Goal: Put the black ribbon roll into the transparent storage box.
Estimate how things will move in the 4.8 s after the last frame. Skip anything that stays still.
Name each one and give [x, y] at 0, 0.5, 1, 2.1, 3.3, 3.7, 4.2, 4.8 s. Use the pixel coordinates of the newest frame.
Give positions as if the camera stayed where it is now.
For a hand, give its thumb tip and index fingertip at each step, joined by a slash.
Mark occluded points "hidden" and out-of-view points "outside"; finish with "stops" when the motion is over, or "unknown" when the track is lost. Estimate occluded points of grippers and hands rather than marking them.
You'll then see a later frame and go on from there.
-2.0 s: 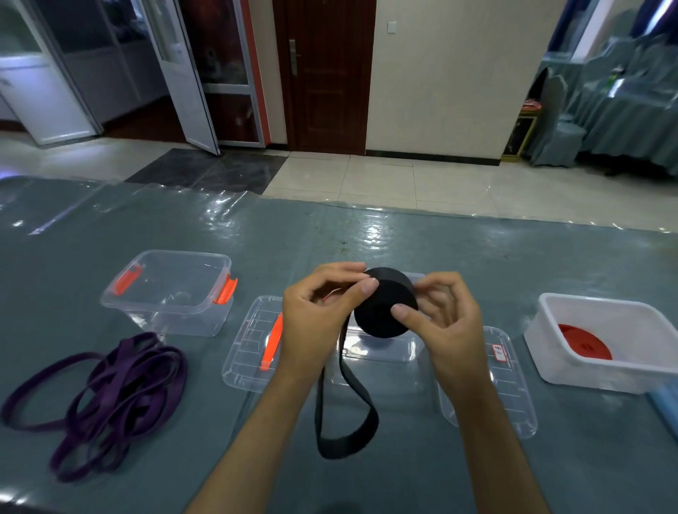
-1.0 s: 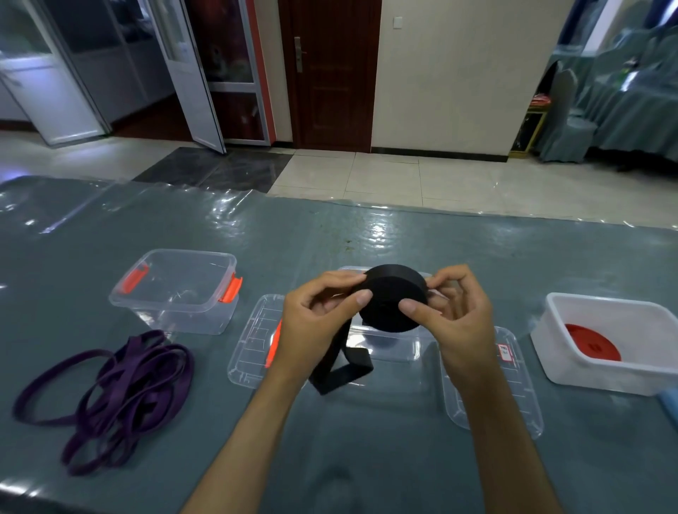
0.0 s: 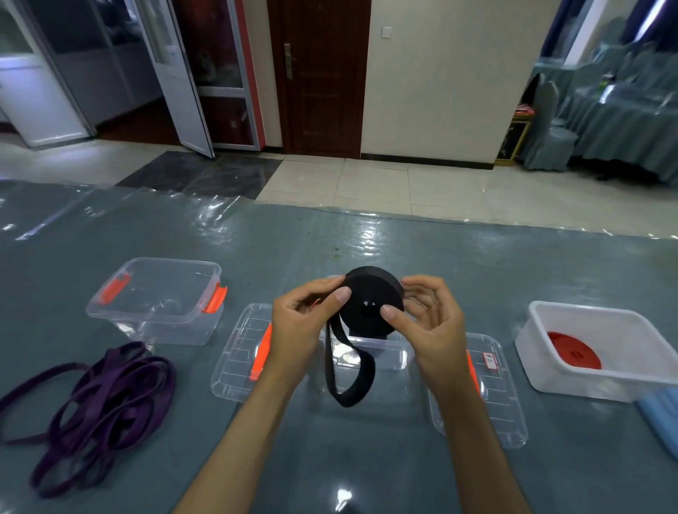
black ribbon roll: [372, 302] [376, 302] [383, 311] [381, 321] [386, 300] [372, 296] [380, 304] [370, 323]
left hand: [346, 288]/[345, 273] [353, 295]/[352, 275] [360, 304]/[352, 286] [361, 308]/[351, 282] [361, 303]/[346, 292] [353, 291]/[342, 281] [365, 304]/[358, 294] [363, 317]/[361, 307]
right hand: [383, 305]/[400, 284] [385, 301]/[404, 292] [391, 304]/[408, 281] [388, 324]/[406, 287] [392, 297]/[411, 282] [391, 284]/[401, 292] [399, 305]/[401, 301] [384, 325]/[385, 330]

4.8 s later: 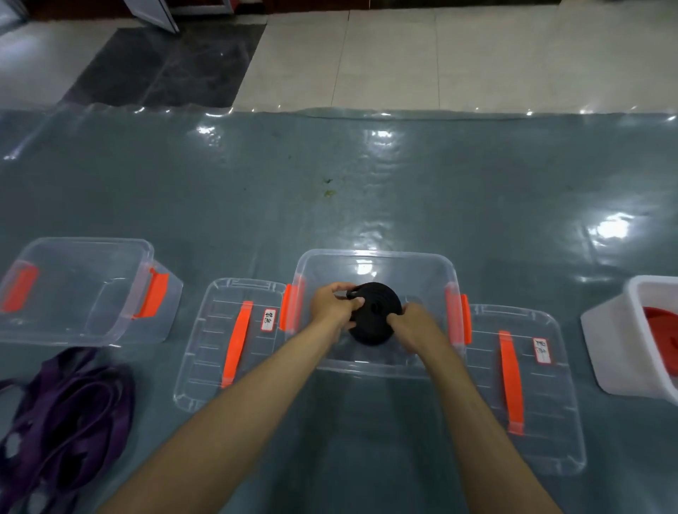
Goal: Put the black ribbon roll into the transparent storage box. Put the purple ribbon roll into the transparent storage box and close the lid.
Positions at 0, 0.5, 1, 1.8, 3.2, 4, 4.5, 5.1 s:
purple ribbon: [64, 426] [64, 426] [64, 426] [64, 426] [66, 417] outside outside [21, 317]
left hand: [362, 304]/[359, 291] [357, 299]/[350, 288] [344, 352]/[351, 337] [72, 440]/[88, 421] outside outside outside outside
right hand: [392, 319]/[393, 322] [393, 318]/[396, 324] [385, 367]/[384, 343] [139, 453]/[144, 432] [15, 430]/[14, 410] outside outside outside

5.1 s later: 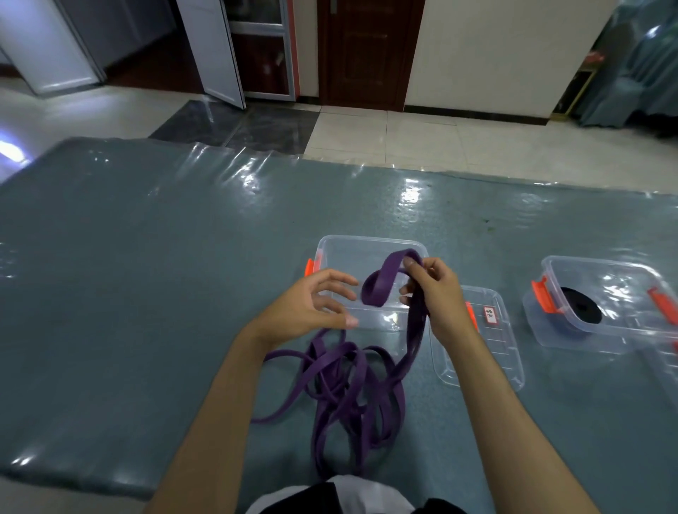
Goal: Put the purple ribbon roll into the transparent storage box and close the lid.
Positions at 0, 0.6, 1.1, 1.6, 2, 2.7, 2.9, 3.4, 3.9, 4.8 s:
purple ribbon: [400, 278] [366, 271] [356, 252] [353, 223] [384, 234] [361, 278] [353, 283] [365, 286] [370, 255] [357, 229]
left hand: [357, 318]/[358, 286] [333, 287]/[341, 274] [333, 269]/[324, 257] [342, 235]/[337, 213] [390, 251]/[378, 232] [369, 285]/[369, 265] [366, 291]/[362, 270] [379, 298]/[365, 281] [377, 266]/[368, 250] [364, 240]/[360, 213]
right hand: [403, 263]/[410, 271] [381, 282]/[395, 279] [383, 268]/[393, 272] [393, 251]/[388, 241] [375, 260]/[375, 247] [373, 259]/[377, 251] [371, 269]/[374, 255] [378, 267]/[382, 264] [386, 253]/[376, 260] [371, 246]/[378, 231]

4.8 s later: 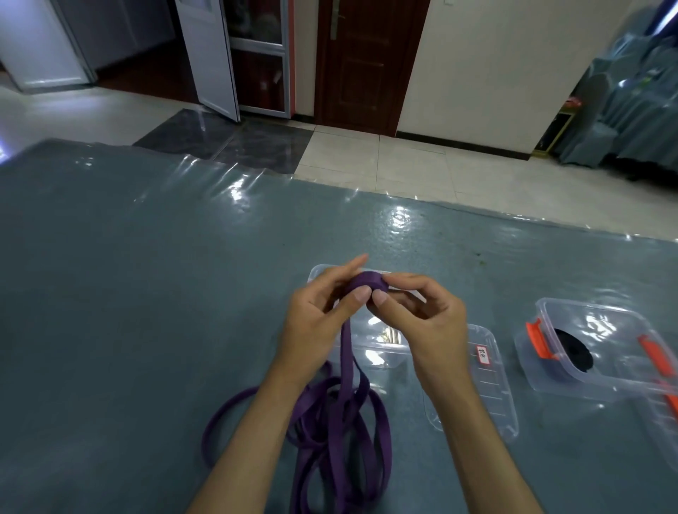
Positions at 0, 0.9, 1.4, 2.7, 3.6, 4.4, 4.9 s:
purple ribbon: [367, 285] [333, 310] [345, 297] [377, 315] [387, 288] [402, 290] [406, 286]
left hand: [367, 287]/[364, 257] [316, 298]/[317, 270] [327, 289]/[324, 264] [359, 312]/[355, 294] [372, 283]/[367, 258] [369, 291]/[367, 262] [370, 294]/[369, 271]
right hand: [375, 295]/[384, 279] [343, 319]/[351, 324] [358, 296]/[364, 290] [383, 311]/[399, 288] [391, 292]/[410, 283] [415, 277]/[438, 253] [427, 277]/[437, 247]

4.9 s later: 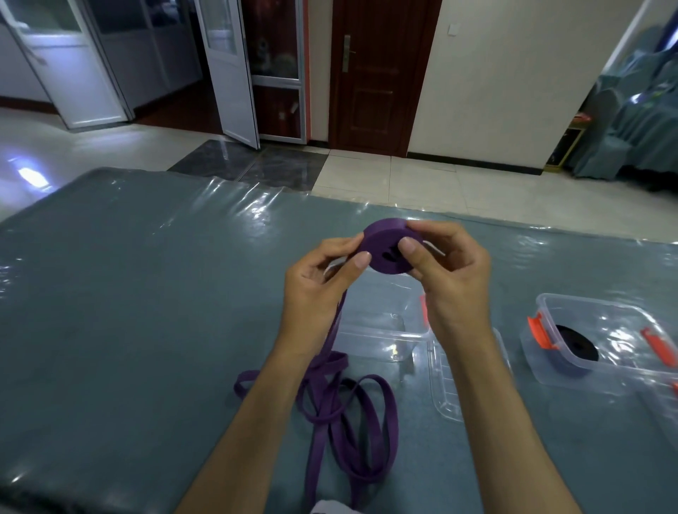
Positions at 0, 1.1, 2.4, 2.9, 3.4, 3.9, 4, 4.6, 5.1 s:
purple ribbon: [391, 247] [387, 224] [380, 226] [401, 223] [376, 244] [390, 240] [388, 245] [397, 235] [389, 255]
left hand: [365, 255]/[363, 237] [368, 220]/[363, 186] [361, 213]/[362, 186] [368, 226]/[369, 199] [352, 223]/[351, 199] [362, 232]/[366, 209] [363, 232]/[366, 207] [365, 233]/[369, 203] [374, 234]/[378, 220]
right hand: [404, 237]/[413, 217] [391, 219]/[419, 206] [390, 214]/[412, 201] [413, 213]/[429, 182] [393, 233]/[412, 221] [403, 237]/[422, 202] [402, 242]/[415, 218] [402, 235]/[426, 197] [393, 243]/[418, 220]

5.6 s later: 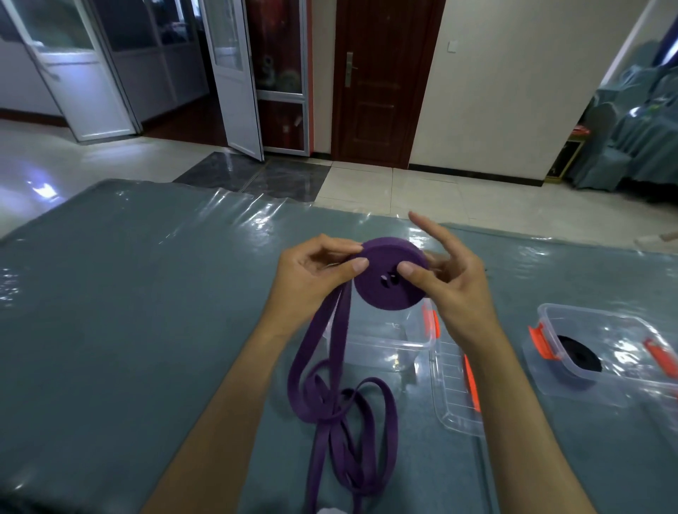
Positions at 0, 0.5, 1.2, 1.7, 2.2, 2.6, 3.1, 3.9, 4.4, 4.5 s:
purple ribbon: [391, 274] [394, 266] [379, 283] [383, 285] [407, 277] [434, 273] [423, 283] [398, 283] [376, 291] [380, 290]
left hand: [364, 264]/[361, 241] [365, 257]/[363, 232] [358, 266]/[357, 246] [362, 272]/[361, 245] [332, 336]/[330, 319] [308, 315]/[307, 297] [302, 307]/[315, 299] [369, 272]/[363, 246] [353, 273]/[334, 260] [354, 272]/[341, 267]
right hand: [399, 258]/[411, 215] [406, 258]/[411, 221] [391, 275]/[403, 232] [387, 278]/[401, 248] [404, 264]/[411, 238] [435, 256]/[447, 236] [424, 268]/[433, 246] [396, 268]/[411, 240] [394, 277]/[401, 258] [398, 279]/[405, 230]

